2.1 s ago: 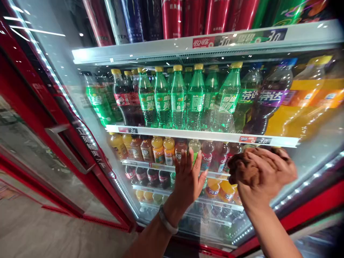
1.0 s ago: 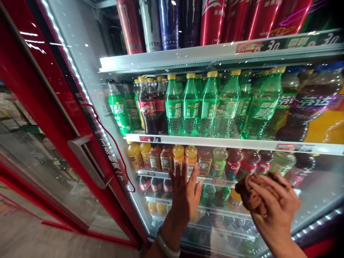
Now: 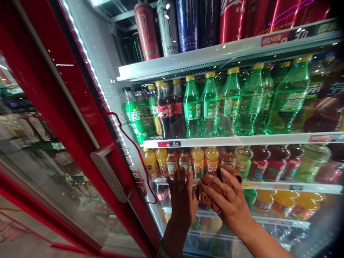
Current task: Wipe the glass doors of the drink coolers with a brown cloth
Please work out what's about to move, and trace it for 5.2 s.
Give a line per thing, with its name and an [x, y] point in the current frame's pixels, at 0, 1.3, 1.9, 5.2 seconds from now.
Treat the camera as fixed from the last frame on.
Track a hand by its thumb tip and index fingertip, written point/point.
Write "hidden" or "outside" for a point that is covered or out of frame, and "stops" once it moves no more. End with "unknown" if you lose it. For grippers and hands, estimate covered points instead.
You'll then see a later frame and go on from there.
brown cloth: [216, 190] [219, 211] [234, 212] [254, 214]
left hand: [192, 185]/[190, 171] [192, 207]/[190, 193] [203, 207]/[201, 194] [219, 209]/[222, 194]
right hand: [216, 192]/[205, 187] [215, 216]/[206, 211] [233, 215]/[224, 212] [243, 210]/[243, 206]

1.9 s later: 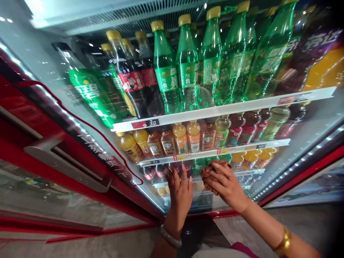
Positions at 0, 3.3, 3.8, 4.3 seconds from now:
brown cloth: [213, 176] [229, 174] [220, 171] [217, 172]
left hand: [187, 178]/[184, 168] [201, 176]/[203, 163] unknown
right hand: [212, 179]/[204, 178] [220, 172]/[220, 169] [214, 176]/[214, 170] [211, 175]/[210, 169]

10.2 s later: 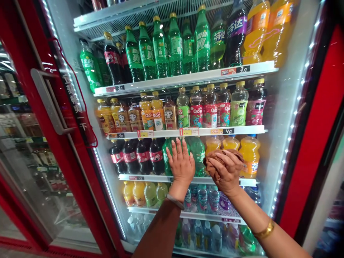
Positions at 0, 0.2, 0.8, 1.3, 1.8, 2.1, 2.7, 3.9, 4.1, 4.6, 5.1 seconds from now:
brown cloth: [221, 165] [218, 153] [230, 150] [226, 147] [243, 163] [253, 138] [278, 140] [267, 163] [246, 169] [241, 184] [233, 191]
left hand: [189, 154]/[183, 140] [189, 153]/[183, 140] [190, 154]/[183, 140] [189, 153]/[183, 140] [192, 155]/[190, 142] [217, 154]/[218, 136] [227, 151]/[225, 134] [224, 162]/[225, 146] [223, 163]/[225, 148] [221, 171]/[221, 156] [214, 183]/[217, 168]
right hand: [213, 164]/[211, 159] [210, 153]/[205, 148] [219, 150]/[216, 145] [213, 157]/[209, 151] [228, 165]/[227, 161] [235, 143]/[234, 139] [251, 147]/[254, 141] [248, 165]/[249, 159] [230, 170]/[228, 165] [230, 186]/[227, 181] [226, 192]/[220, 188]

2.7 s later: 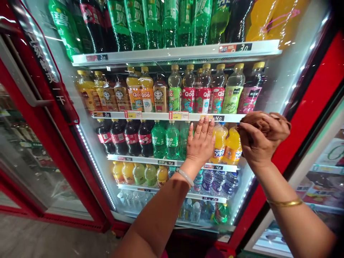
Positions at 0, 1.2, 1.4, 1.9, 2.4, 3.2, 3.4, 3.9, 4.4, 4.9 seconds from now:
brown cloth: [262, 129] [247, 151] [227, 155] [221, 168] [212, 174] [188, 166] [187, 166] [178, 168] [187, 162] [190, 158]
left hand: [212, 138]/[213, 120] [209, 148]/[212, 132] [207, 149]/[211, 135] [204, 156]/[207, 142] [197, 166]/[201, 154] [201, 173]/[196, 154] [195, 172]/[197, 157] [181, 175]/[181, 162] [189, 171]/[188, 156] [192, 167]/[192, 152]
right hand: [236, 135]/[239, 129] [230, 152]/[232, 146] [213, 156]/[211, 150] [210, 170]/[208, 165] [206, 175]/[201, 171] [207, 174]/[197, 159] [204, 170]/[198, 163] [192, 155]/[190, 145] [198, 155]/[200, 143] [201, 156]/[200, 145]

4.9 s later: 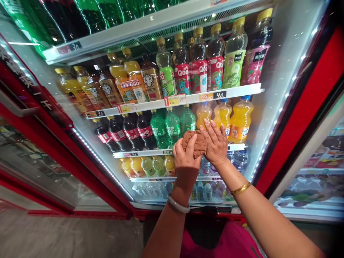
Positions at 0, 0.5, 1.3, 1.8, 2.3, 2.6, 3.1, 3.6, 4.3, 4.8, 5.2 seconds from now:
brown cloth: [194, 143] [187, 136] [187, 146] [186, 137] [180, 140] [193, 149] [188, 133] [172, 139] [185, 136] [178, 148] [191, 157]
left hand: [197, 152]/[194, 136] [194, 143]/[188, 127] [195, 154]/[188, 139] [189, 146]/[192, 129] [183, 149]/[184, 132] [198, 157]/[200, 144] [189, 143]/[199, 129] [175, 144]/[178, 132] [188, 144]/[193, 133] [182, 156]/[185, 146] [195, 163]/[199, 156]

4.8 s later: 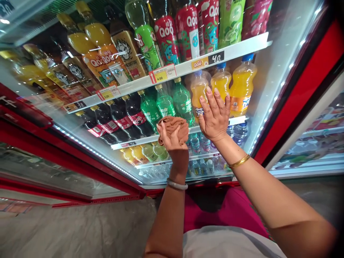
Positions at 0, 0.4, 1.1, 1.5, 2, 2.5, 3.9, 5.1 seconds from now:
brown cloth: [174, 130] [189, 138] [184, 134] [182, 112] [168, 92] [162, 84] [166, 99] [177, 102]
left hand: [179, 138]/[181, 127] [194, 143]/[197, 135] [185, 139]/[194, 129] [183, 123]/[192, 109] [173, 107]/[181, 88] [172, 96]/[174, 74] [181, 108]/[173, 94] [186, 113]/[187, 97]
right hand: [199, 115]/[197, 98] [199, 116]/[196, 99] [200, 116]/[198, 99] [205, 113]/[202, 96] [202, 85]/[206, 54] [204, 87]/[207, 57] [207, 89]/[208, 60] [207, 89]/[208, 61]

